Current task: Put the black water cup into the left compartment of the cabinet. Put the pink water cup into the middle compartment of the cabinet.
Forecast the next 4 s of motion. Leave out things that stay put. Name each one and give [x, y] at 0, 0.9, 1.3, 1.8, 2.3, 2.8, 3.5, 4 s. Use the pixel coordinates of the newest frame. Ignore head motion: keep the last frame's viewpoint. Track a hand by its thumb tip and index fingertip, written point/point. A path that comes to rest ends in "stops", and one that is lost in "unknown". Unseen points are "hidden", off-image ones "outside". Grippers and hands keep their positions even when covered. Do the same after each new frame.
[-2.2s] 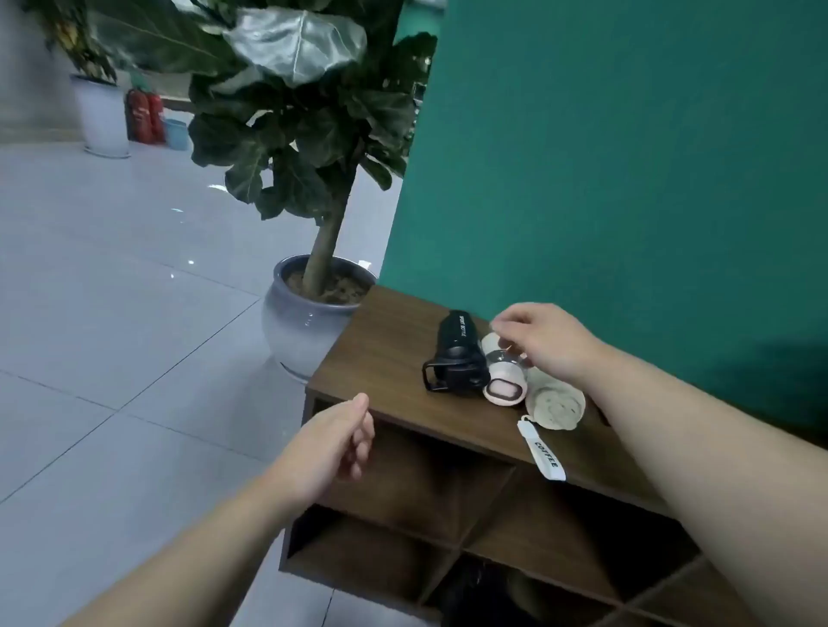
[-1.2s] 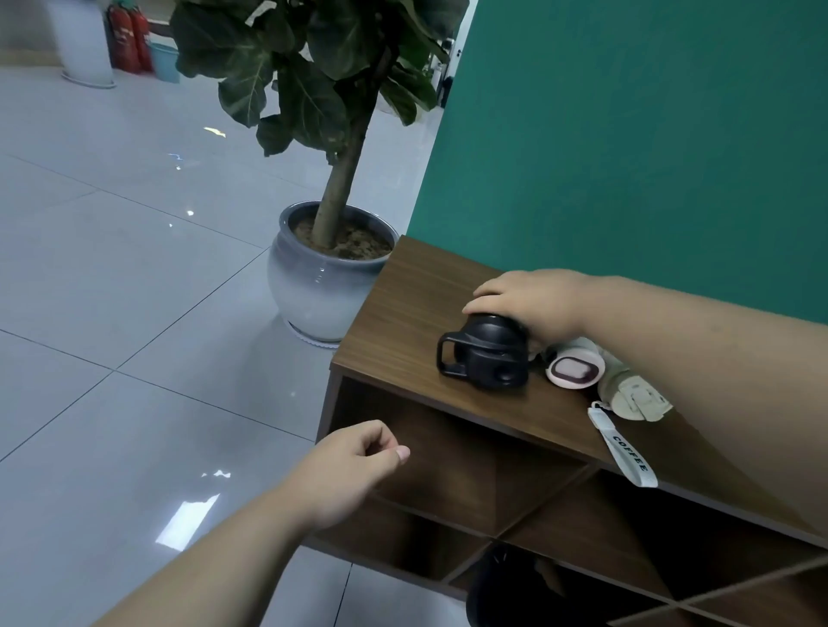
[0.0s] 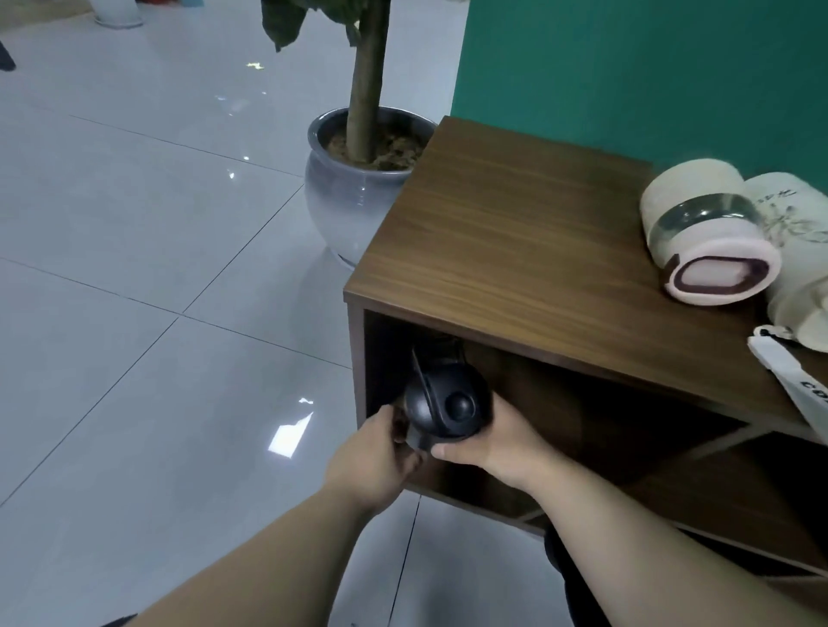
glass cup with pink lid: [706, 230] [706, 230] [706, 230] [706, 230] [706, 230] [711, 220] [664, 320] [571, 488]
left hand: [422, 449]/[405, 431] [427, 434]/[401, 422] [418, 427]/[405, 394] [423, 443]/[403, 405] [489, 482]/[467, 470] [561, 509]/[545, 493] [530, 482]/[521, 483] [533, 558]/[518, 489]
right hand: [433, 461]/[442, 396] [430, 436]/[436, 396] [416, 428]/[447, 388] [438, 458]/[461, 406] [573, 467]/[559, 441] [692, 241]/[752, 274] [822, 319]/outside [557, 509]/[588, 410]

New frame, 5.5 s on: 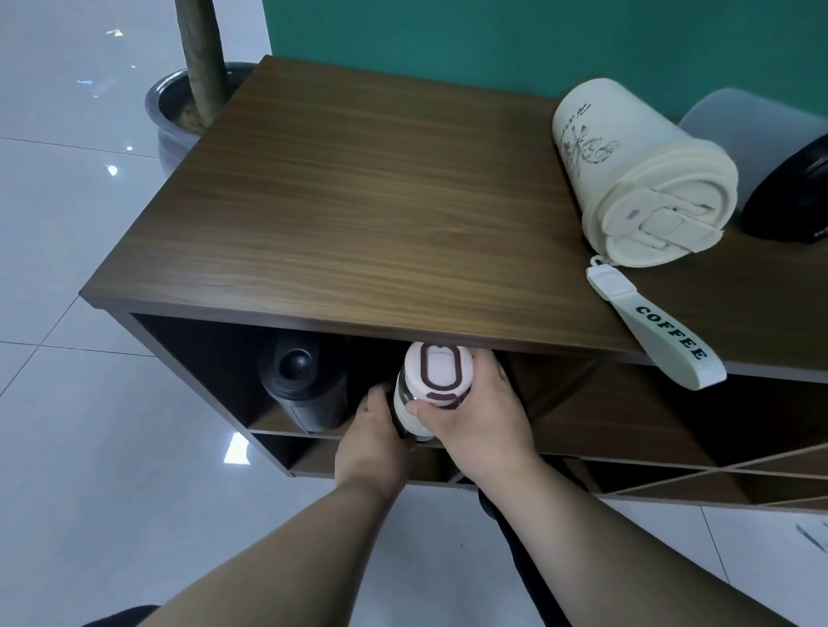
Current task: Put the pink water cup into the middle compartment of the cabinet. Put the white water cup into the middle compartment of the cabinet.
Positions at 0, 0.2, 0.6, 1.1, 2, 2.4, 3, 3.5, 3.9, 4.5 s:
white coffee tumbler with strap: [638, 171] [638, 171] [638, 171] [638, 171] [736, 264] [808, 511] [597, 405] [592, 404] [601, 405] [622, 404]
left hand: [411, 430]/[388, 394] [413, 433]/[391, 386] [431, 456]/[395, 416] [498, 425]/[487, 434] [538, 448]/[537, 445] [625, 571]/[585, 437] [595, 444]/[563, 396] [572, 448]/[544, 411] [562, 453]/[539, 404] [645, 504]/[615, 461]
right hand: [406, 406]/[449, 354] [405, 410]/[447, 349] [433, 446]/[487, 340] [698, 239]/[789, 197] outside outside [650, 438]/[650, 411] [632, 430]/[613, 384] [630, 435]/[625, 385] [788, 478]/[785, 414]

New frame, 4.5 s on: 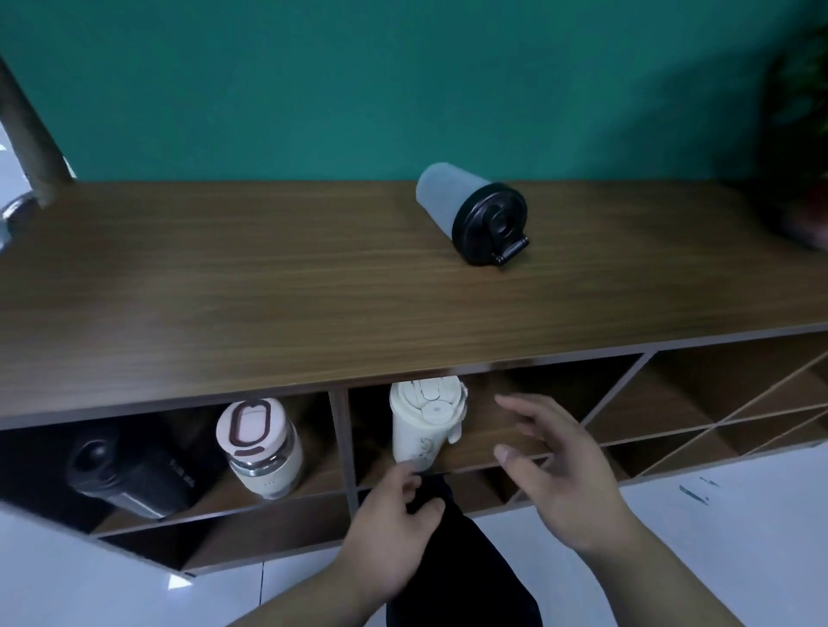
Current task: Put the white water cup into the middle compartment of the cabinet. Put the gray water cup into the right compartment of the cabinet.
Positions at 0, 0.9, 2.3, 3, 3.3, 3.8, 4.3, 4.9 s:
gray shaker cup with black lid: [471, 213] [468, 206] [514, 412] [515, 414] [515, 415] [519, 413] stops
left hand: [446, 502]/[431, 471] [436, 279]/[422, 316] [517, 465]/[497, 414] [514, 448]/[493, 407] [515, 453]/[487, 414] [539, 445]/[505, 405] [527, 450]/[500, 410] [485, 505]/[474, 458]
right hand: [499, 448]/[493, 398] [454, 205]/[521, 210] [499, 425]/[541, 368] [519, 431]/[522, 380] [524, 430]/[519, 378] [516, 428]/[524, 372] [518, 424]/[528, 374] [526, 439]/[559, 369]

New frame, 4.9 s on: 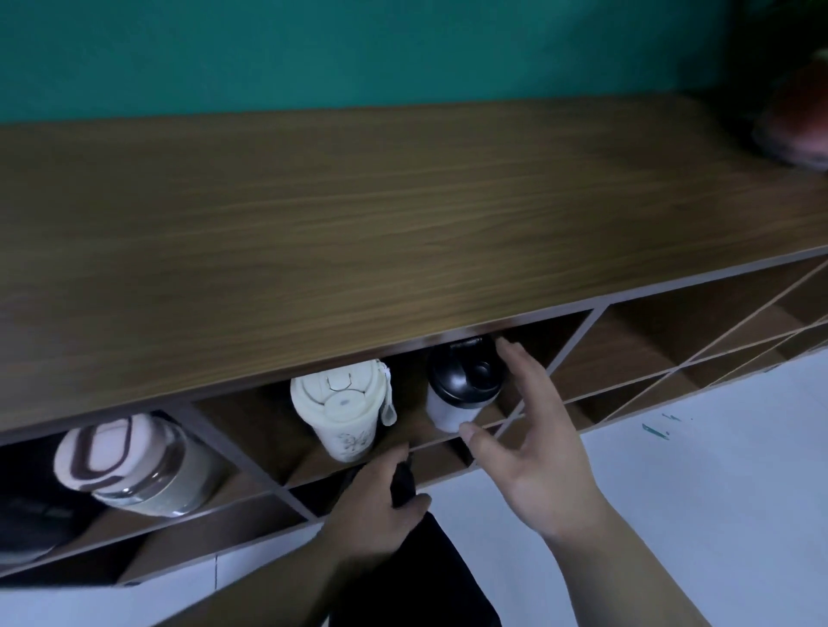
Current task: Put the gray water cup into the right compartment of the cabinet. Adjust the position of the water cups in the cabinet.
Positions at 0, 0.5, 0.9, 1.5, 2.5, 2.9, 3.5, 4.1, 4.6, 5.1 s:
black water bottle with handle: [32, 524] [32, 524] [32, 524] [32, 524] [32, 524] [32, 524] [32, 524] outside outside outside
glass cup with pink lid: [138, 465] [138, 465] [138, 465] [138, 465] [139, 460] [136, 460] [121, 464] [107, 463] stops
white coffee tumbler with strap: [342, 408] [337, 403] [341, 398] [343, 401] [373, 405] stops
left hand: [426, 492]/[415, 438] [368, 454]/[314, 412] [356, 430]/[322, 397] [356, 447]/[316, 406] [127, 506]/[117, 439] [123, 502]/[119, 447] [130, 527]/[112, 483] outside outside outside
right hand: [458, 424]/[493, 338] [283, 441]/[340, 360] [303, 411]/[346, 347] [288, 441]/[348, 368] [63, 494]/[111, 427] [86, 488]/[113, 423] [53, 515]/[110, 424] outside outside outside

